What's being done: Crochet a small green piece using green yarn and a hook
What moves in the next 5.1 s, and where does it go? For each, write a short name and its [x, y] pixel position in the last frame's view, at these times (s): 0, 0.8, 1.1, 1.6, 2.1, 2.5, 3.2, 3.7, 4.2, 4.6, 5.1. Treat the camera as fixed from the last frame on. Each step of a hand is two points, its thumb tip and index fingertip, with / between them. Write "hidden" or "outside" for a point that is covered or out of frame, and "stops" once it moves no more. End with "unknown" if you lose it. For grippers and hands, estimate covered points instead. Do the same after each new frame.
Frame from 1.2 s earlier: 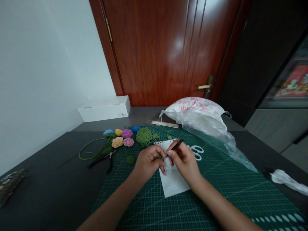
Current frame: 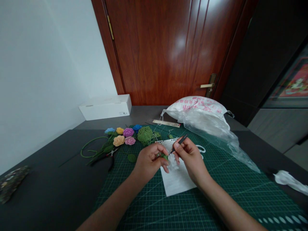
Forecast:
right hand: [174, 142]/[176, 148] [178, 146]/[179, 148] [178, 142]/[180, 146] [171, 145]/[173, 149] [180, 141]/[180, 144] [179, 141]/[180, 146] [177, 141]/[178, 147] [179, 140]/[179, 145] [179, 142]/[179, 147] [179, 140]/[181, 147] [172, 145]/[174, 150]

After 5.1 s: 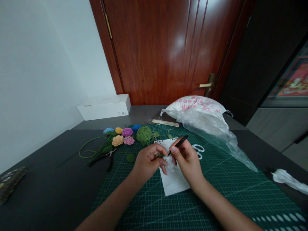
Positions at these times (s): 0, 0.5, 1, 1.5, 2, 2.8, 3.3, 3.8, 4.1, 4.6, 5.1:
black tweezers: [178, 146] [182, 144] [183, 144] [179, 144] [180, 143] [185, 146] [177, 145] [178, 145] [186, 142] [180, 144] [176, 147]
right hand: [170, 145]/[173, 150] [180, 142]/[179, 146] [179, 141]/[180, 147] [173, 142]/[175, 149] [177, 141]/[177, 145] [179, 146]/[179, 149] [174, 141]/[175, 149] [172, 145]/[172, 150] [183, 141]/[180, 145] [176, 141]/[177, 148] [169, 148]/[171, 154]

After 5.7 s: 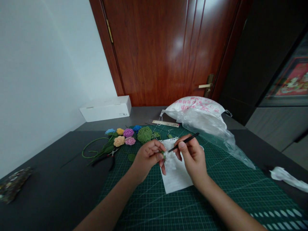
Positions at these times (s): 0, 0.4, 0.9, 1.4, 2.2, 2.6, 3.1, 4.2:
black tweezers: [183, 142] [178, 144] [177, 145] [182, 143] [175, 146] [184, 141] [180, 142] [183, 143]
left hand: [167, 155]/[165, 153] [169, 158]/[166, 154] [168, 156]/[164, 154] [166, 151]/[161, 150] [169, 156]/[162, 156] [164, 149]/[160, 151] [167, 152]/[162, 152] [165, 153]/[164, 153]
right hand: [180, 141]/[178, 146] [175, 139]/[175, 147] [171, 146]/[171, 151] [178, 142]/[176, 146] [169, 146]/[170, 152] [181, 139]/[179, 144] [175, 141]/[175, 147] [180, 141]/[178, 146]

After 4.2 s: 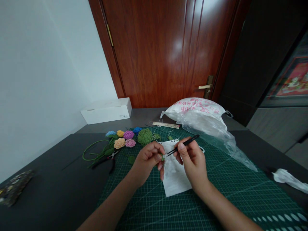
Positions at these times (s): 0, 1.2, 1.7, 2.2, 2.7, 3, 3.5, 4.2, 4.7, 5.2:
black tweezers: [183, 145] [183, 143] [183, 144] [182, 145] [177, 148] [178, 148] [181, 146] [178, 145] [180, 145] [182, 147]
right hand: [180, 143]/[178, 148] [180, 141]/[179, 147] [181, 141]/[180, 148] [178, 143]/[178, 149] [170, 148]/[171, 155] [173, 149]/[172, 153] [176, 147]/[175, 149] [174, 142]/[174, 150] [175, 145]/[175, 150] [176, 146]/[176, 151]

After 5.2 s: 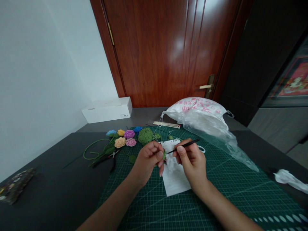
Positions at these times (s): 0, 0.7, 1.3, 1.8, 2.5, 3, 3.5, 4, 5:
black tweezers: [183, 146] [174, 151] [189, 140] [182, 149] [185, 146] [181, 149] [180, 148] [178, 147] [178, 151]
small green crocheted piece: [164, 156] [164, 159] [162, 150] [158, 146] [157, 149] stops
wad of white fiber stuffing: [170, 161] [167, 167] [169, 155] [166, 149] [161, 147] [159, 147] [161, 149] [162, 152] [159, 149]
left hand: [167, 152]/[162, 153] [169, 156]/[165, 157] [166, 152]/[163, 149] [160, 146]/[158, 143] [160, 143]/[159, 144] [160, 143]/[158, 146] [161, 143]/[160, 148] [159, 143]/[161, 151] [159, 142]/[158, 151]
right hand: [178, 146]/[177, 150] [168, 150]/[171, 157] [184, 139]/[179, 136] [173, 148]/[173, 148] [179, 141]/[169, 140] [170, 149]/[173, 150] [171, 145]/[175, 153] [169, 144]/[174, 153] [169, 149]/[171, 152]

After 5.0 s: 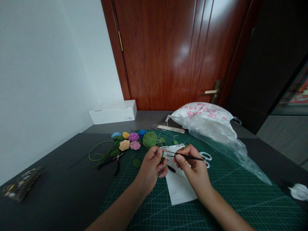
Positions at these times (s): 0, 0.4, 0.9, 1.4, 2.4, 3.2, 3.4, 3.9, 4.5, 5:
black tweezers: [185, 157] [186, 157] [185, 164] [188, 155] [185, 155] [188, 157] [188, 154] [188, 158] [186, 163] [193, 152]
small green crocheted piece: [163, 155] [163, 156] [168, 162] [163, 156] [164, 158] [163, 155] [164, 155] [166, 156] [170, 164] [165, 155]
wad of white fiber stuffing: [166, 154] [167, 156] [171, 165] [165, 156] [166, 156] [166, 154] [166, 154] [168, 156] [172, 163] [168, 154]
left hand: [166, 147]/[164, 156] [166, 147]/[166, 154] [169, 151]/[168, 159] [165, 147]/[164, 154] [167, 148]/[166, 155] [166, 147]/[165, 153] [164, 146]/[164, 152] [167, 148]/[167, 154] [172, 155]/[170, 161] [167, 148]/[166, 154]
right hand: [176, 154]/[178, 158] [176, 153]/[180, 162] [171, 158]/[174, 167] [179, 153]/[181, 158] [176, 151]/[180, 160] [180, 154]/[181, 160] [181, 154]/[181, 158] [179, 154]/[180, 162] [174, 159]/[176, 168] [184, 151]/[185, 157]

